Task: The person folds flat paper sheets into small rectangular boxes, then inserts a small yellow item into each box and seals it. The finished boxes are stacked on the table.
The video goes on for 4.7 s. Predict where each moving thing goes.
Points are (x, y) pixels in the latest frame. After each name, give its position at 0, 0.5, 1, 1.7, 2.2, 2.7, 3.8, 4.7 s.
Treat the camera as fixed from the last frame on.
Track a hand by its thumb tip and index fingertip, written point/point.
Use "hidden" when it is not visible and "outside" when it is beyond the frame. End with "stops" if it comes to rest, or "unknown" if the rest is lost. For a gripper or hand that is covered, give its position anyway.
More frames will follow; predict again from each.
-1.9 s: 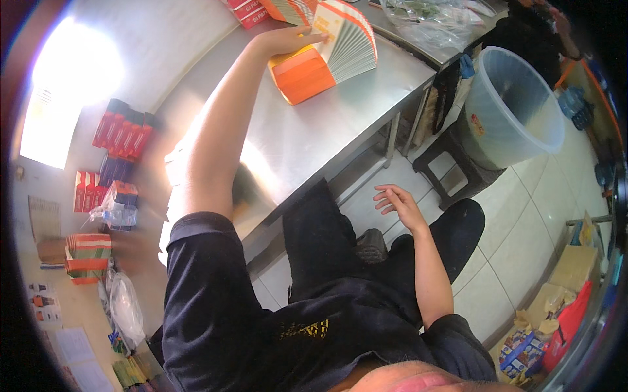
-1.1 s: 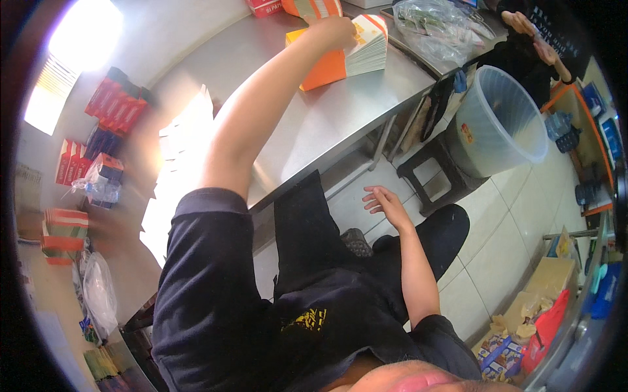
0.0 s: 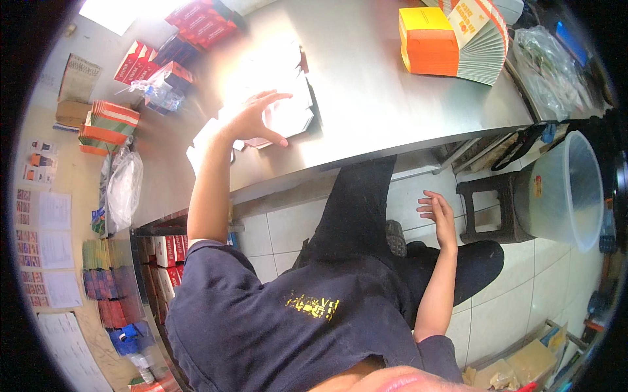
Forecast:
yellow, orange and green paper box blank with white inside: (280, 110) (271, 107) (481, 237) (428, 196) (427, 210) (428, 204) (425, 189) (437, 198)
left hand: (282, 142)/(291, 95) (256, 86)/(255, 88) (477, 242)/(476, 233) (439, 168)/(434, 174) (448, 176)/(447, 179) (451, 188)/(449, 189) (449, 193)/(448, 192) (452, 189)/(454, 185)
right hand: (434, 197)/(424, 192) (432, 197)/(422, 192) (448, 209)/(454, 203) (436, 199)/(441, 178) (455, 193)/(455, 197) (460, 194)/(455, 193) (453, 192)/(453, 200) (464, 194)/(463, 193)

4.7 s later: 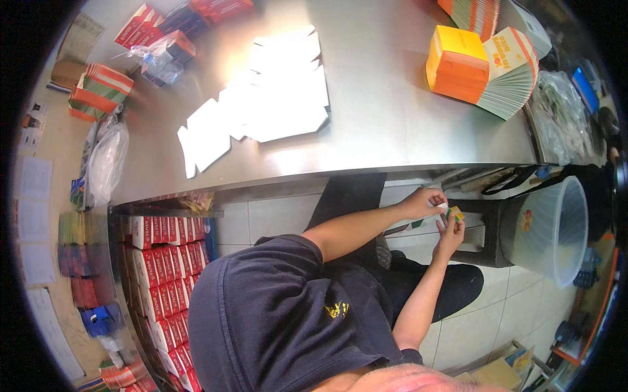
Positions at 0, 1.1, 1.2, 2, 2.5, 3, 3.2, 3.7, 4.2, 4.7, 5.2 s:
yellow, orange and green paper box blank with white inside: (428, 216) (432, 214) (433, 216) (429, 223) (432, 222) (444, 225) (455, 211) (441, 204) (424, 206) stops
left hand: (444, 209)/(446, 205) (445, 214)/(447, 205) (445, 215)/(446, 205) (442, 214)/(437, 207) (440, 216)/(439, 208) (431, 204)/(436, 193) (422, 203)/(423, 190) (438, 209)/(432, 187) (440, 210)/(439, 211) stops
right hand: (455, 215)/(453, 214) (446, 215)/(449, 212) (446, 214)/(449, 211) (438, 214)/(438, 212) (439, 214)/(438, 213) (432, 213)/(435, 218) (426, 212)/(417, 219) (446, 229)/(456, 211) (448, 216)/(446, 223) (444, 215)/(439, 219) (445, 215)/(440, 220)

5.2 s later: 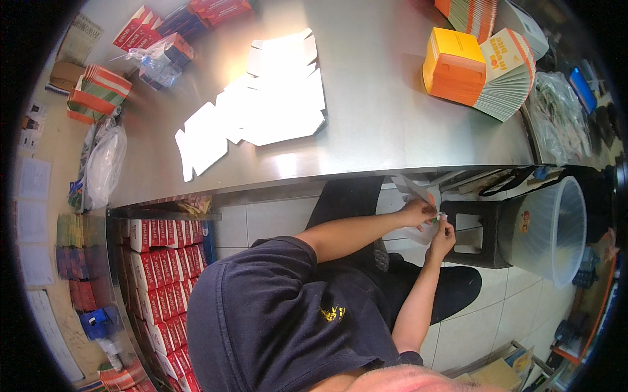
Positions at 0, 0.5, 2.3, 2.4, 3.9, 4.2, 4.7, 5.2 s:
yellow, orange and green paper box blank with white inside: (420, 210) (428, 205) (447, 235) (447, 236) (441, 214) (434, 217) (412, 228) (409, 225)
left hand: (436, 215)/(435, 216) (436, 212)/(436, 211) (433, 217)/(435, 211) (433, 217)/(436, 212) (418, 213)/(418, 205) (431, 209)/(425, 184) (436, 201)/(435, 199) (437, 216)/(437, 217)
right hand: (443, 217)/(438, 222) (439, 216)/(435, 219) (437, 219)/(436, 219) (438, 220)/(436, 219) (450, 221)/(461, 223) (455, 224)/(467, 221) (446, 215)/(445, 217) (443, 218)/(439, 218)

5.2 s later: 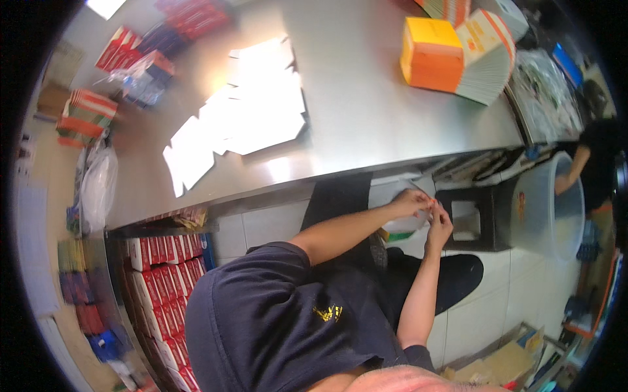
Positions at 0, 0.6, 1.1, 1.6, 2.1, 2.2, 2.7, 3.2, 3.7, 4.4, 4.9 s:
yellow, orange and green paper box blank with white inside: (404, 216) (399, 195) (415, 213) (414, 216) (425, 224) (425, 223) (423, 223) (424, 222) (419, 217) (417, 218) (422, 225)
left hand: (431, 204)/(431, 205) (424, 200)/(424, 199) (420, 179)/(418, 171) (425, 194)/(424, 190) (427, 192)/(428, 190) (428, 195)/(429, 190) (429, 203)/(425, 194) (428, 204)/(430, 193) (423, 183)/(423, 175) (425, 193)/(430, 182) (426, 200)/(429, 195)
right hand: (437, 206)/(433, 206) (427, 200)/(428, 206) (445, 206)/(445, 212) (432, 202)/(432, 201) (432, 201)/(428, 198) (432, 201)/(429, 199) (427, 203)/(427, 199) (428, 203)/(426, 201) (443, 204)/(446, 202) (444, 202)/(457, 201) (433, 202)/(444, 204)

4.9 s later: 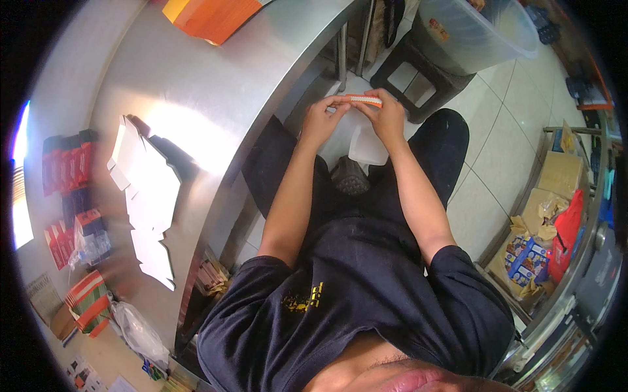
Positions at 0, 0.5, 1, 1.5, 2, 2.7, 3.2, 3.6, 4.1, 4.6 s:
left hand: (349, 106)/(348, 99) (347, 112)/(344, 108) (347, 116)/(344, 115) (346, 114)/(345, 112) (346, 113)/(344, 109) (331, 107)/(328, 103) (330, 100)/(328, 101) (352, 109)/(348, 102) stops
right hand: (356, 103)/(369, 95) (352, 111)/(364, 98) (351, 117)/(362, 104) (352, 115)/(362, 103) (352, 113)/(362, 103) (358, 112)/(369, 101) (361, 103)/(373, 96) (358, 104)/(370, 95) stops

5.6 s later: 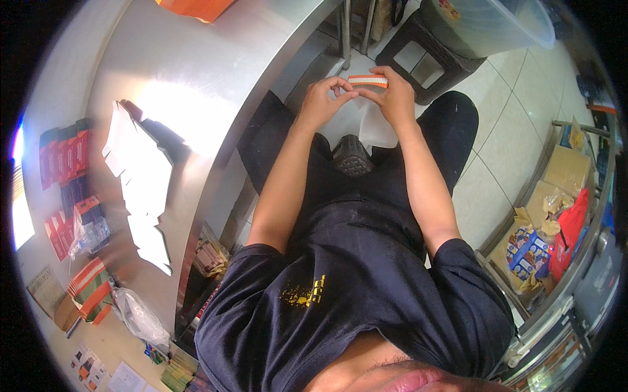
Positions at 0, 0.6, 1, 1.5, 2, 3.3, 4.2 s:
yellow, orange and green paper box blank with white inside: (374, 111) (373, 111) (371, 115) (371, 113) (372, 113) (363, 124) (348, 107)
left hand: (357, 95)/(349, 90) (352, 104)/(346, 107) (353, 103)/(350, 110) (344, 90)/(346, 100) (336, 77)/(342, 84) (349, 79)/(349, 81) (353, 90)/(343, 77)
right hand: (359, 89)/(374, 71) (355, 100)/(364, 74) (355, 100)/(364, 75) (360, 90)/(376, 71) (362, 87)/(377, 71) (367, 77)/(358, 83) (361, 83)/(366, 84)

